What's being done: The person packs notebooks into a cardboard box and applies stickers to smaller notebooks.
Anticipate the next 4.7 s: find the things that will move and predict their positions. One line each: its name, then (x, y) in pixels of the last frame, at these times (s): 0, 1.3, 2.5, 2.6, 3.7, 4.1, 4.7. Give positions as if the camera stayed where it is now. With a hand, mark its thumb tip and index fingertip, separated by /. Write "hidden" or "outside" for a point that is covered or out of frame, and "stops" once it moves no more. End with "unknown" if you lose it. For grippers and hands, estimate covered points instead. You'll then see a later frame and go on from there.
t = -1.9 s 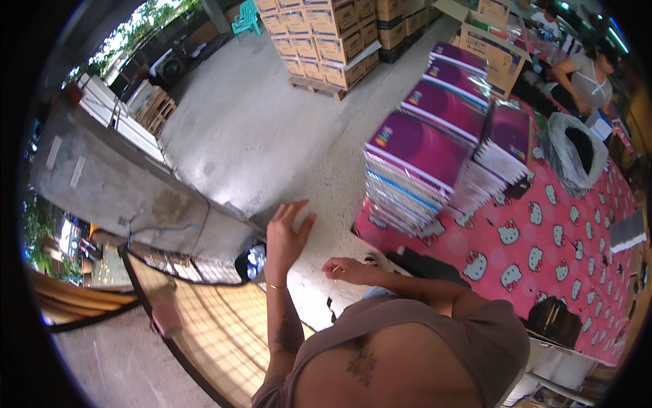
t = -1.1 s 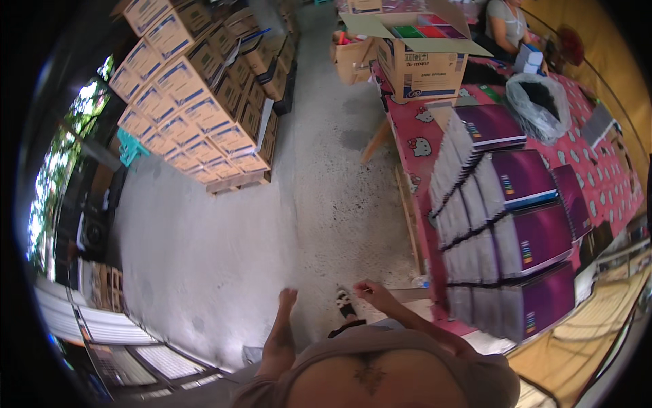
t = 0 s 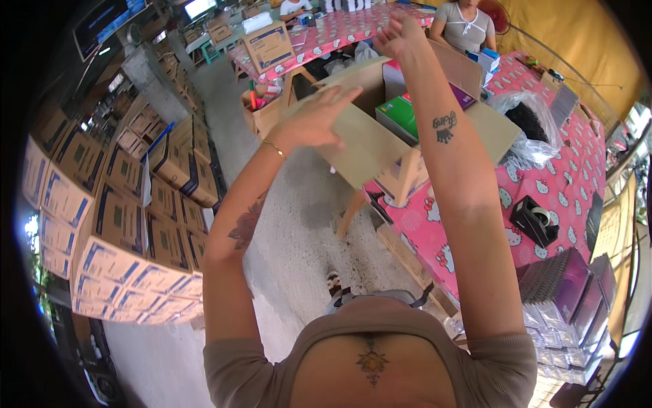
tall stack of small pink notebooks: (393, 73) (426, 78) (434, 86) (438, 86) (437, 87) (442, 95) (436, 87)
left hand: (343, 141)/(357, 91) (406, 59)/(408, 56) (421, 83)/(430, 70) stops
right hand: (390, 11)/(384, 13) (425, 95)/(425, 92) (427, 97)/(427, 93) (428, 99)/(426, 96) (430, 103)/(426, 95) (432, 107)/(427, 98) (434, 109)/(429, 97)

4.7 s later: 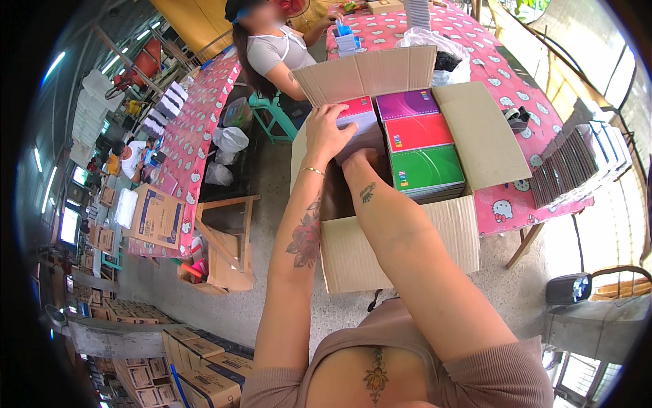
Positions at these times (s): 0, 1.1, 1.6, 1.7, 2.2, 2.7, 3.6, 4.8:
tall stack of small pink notebooks: (357, 116) (397, 34) (542, 34) (536, 39) (511, 69) (499, 80) stops
left hand: (354, 124)/(346, 106) (387, 9)/outside (541, 37)/(539, 17) (536, 51)/(536, 30) (514, 78)/(513, 65) (496, 87)/(496, 77) (485, 19)/(479, 14) (385, 226)/(362, 215)
right hand: (366, 136)/(346, 130) (409, 23)/outside (531, 42)/(517, 17) (525, 52)/(513, 31) (500, 83)/(488, 73) (496, 89)/(487, 82) (488, 15)/(478, 12) (332, 129)/(325, 129)

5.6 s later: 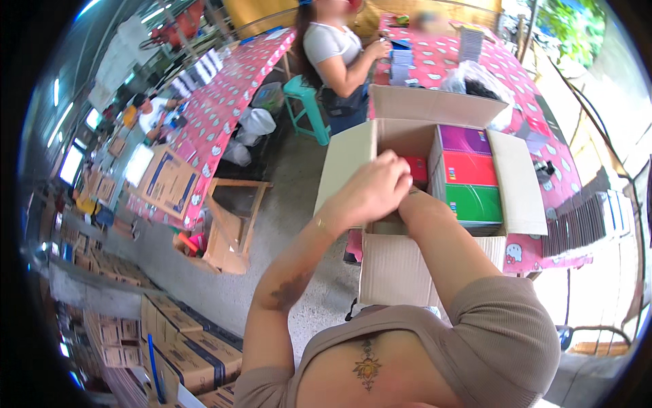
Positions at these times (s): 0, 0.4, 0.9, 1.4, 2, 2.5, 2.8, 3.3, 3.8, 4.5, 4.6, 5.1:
short stack of small pink notebooks: (415, 169) (413, 167) (412, 167) (413, 137) (487, 92) (588, 131) (563, 152) (538, 128) (530, 136) (522, 145) (522, 147) (522, 150)
left hand: (408, 183)/(405, 177) (403, 171)/(405, 168) (404, 169)/(405, 164) (418, 142)/(419, 130) (501, 91)/(503, 66) (599, 127)/(596, 111) (577, 134)/(576, 112) (538, 108)/(524, 113) (531, 125)/(523, 127) (525, 132)/(517, 134) stops
right hand: (405, 159)/(398, 152) (409, 163)/(401, 156) (409, 163)/(401, 155) (414, 143)/(405, 133) (457, 90)/(443, 70) (575, 121)/(571, 101) (565, 154)/(557, 136) (546, 138)/(538, 124) (531, 154)/(523, 145) (526, 157)/(518, 151) (526, 158)/(518, 152) (523, 161)/(515, 158)

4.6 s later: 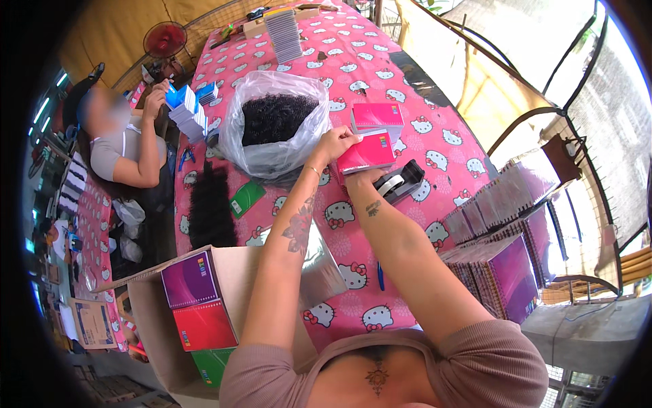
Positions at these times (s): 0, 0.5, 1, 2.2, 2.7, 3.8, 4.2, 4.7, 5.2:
tall stack of small pink notebooks: (378, 117) (378, 117) (378, 117) (378, 117) (391, 106) (384, 104) stops
short stack of small pink notebooks: (366, 153) (369, 156) (368, 135) (364, 139) (357, 113) (350, 109) stops
bundle of black spiral coils: (212, 231) (212, 231) (212, 231) (212, 231) (212, 231) (209, 249) (208, 253) (205, 239) (235, 245)
left hand: (362, 137)/(353, 141) (364, 140)/(354, 142) (362, 119)/(352, 123) (349, 152)/(353, 155) (336, 113)/(346, 116) (259, 255)/(236, 202) (268, 308)/(251, 289) (269, 302)/(254, 285) (272, 306)/(254, 292)
right hand: (380, 161)/(369, 155) (376, 168)/(367, 165) (377, 152)/(367, 153) (416, 99)/(406, 104) (407, 118)/(399, 124) (217, 253)/(205, 239) (220, 267)/(210, 249) (215, 260)/(216, 251) (211, 260)/(207, 258)

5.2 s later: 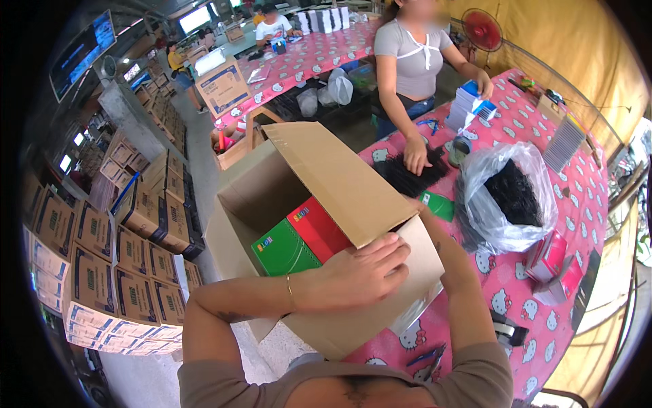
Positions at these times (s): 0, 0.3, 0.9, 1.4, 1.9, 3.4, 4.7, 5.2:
bundle of black spiral coils: (405, 219) (413, 242) (429, 294) (384, 364) outside (536, 406) (536, 339) (515, 343)
teal plastic stool: hidden hidden hidden hidden hidden (580, 373) hidden (562, 276)
left hand: (388, 287)/(398, 268) (392, 306)/(411, 285) (381, 341)/(386, 314) (375, 376)/(386, 359) outside outside (535, 339)/(540, 327) (521, 348)/(514, 347)
right hand: (390, 205)/(380, 195) (414, 217)/(402, 196) (432, 279)/(428, 264) (353, 380)/(392, 360) outside outside/(533, 400) (588, 286)/(587, 285) (548, 275)/(541, 278)

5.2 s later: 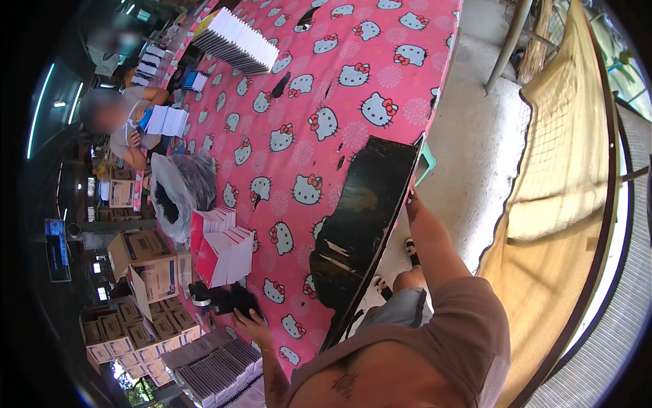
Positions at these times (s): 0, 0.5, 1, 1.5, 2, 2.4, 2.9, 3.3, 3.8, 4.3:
tall stack of small pink notebooks: (224, 257) (224, 257) (224, 257) (224, 257) (224, 257) (224, 257) (220, 256) (221, 255) (259, 298) (280, 286)
teal plastic stool: (424, 163) (428, 208) (436, 270) (427, 247) (417, 266) (404, 290) stops
left hand: (252, 310)/(233, 308) (354, 306)/(340, 286) (356, 303)/(341, 283) (361, 301)/(346, 282) (341, 304)/(319, 285) (222, 285)/(214, 287) (203, 267)/(212, 261) (204, 267)/(213, 262) (267, 288)/(225, 276) (293, 299)/(262, 296)
right hand: (398, 169)/(397, 173) (434, 226)/(452, 223) (464, 280)/(485, 280) (442, 265)/(449, 242) (469, 260)/(472, 257) (301, 271)/(288, 263) (244, 252)/(228, 235) (245, 252)/(232, 240) (281, 274)/(242, 257) (298, 279)/(267, 261)

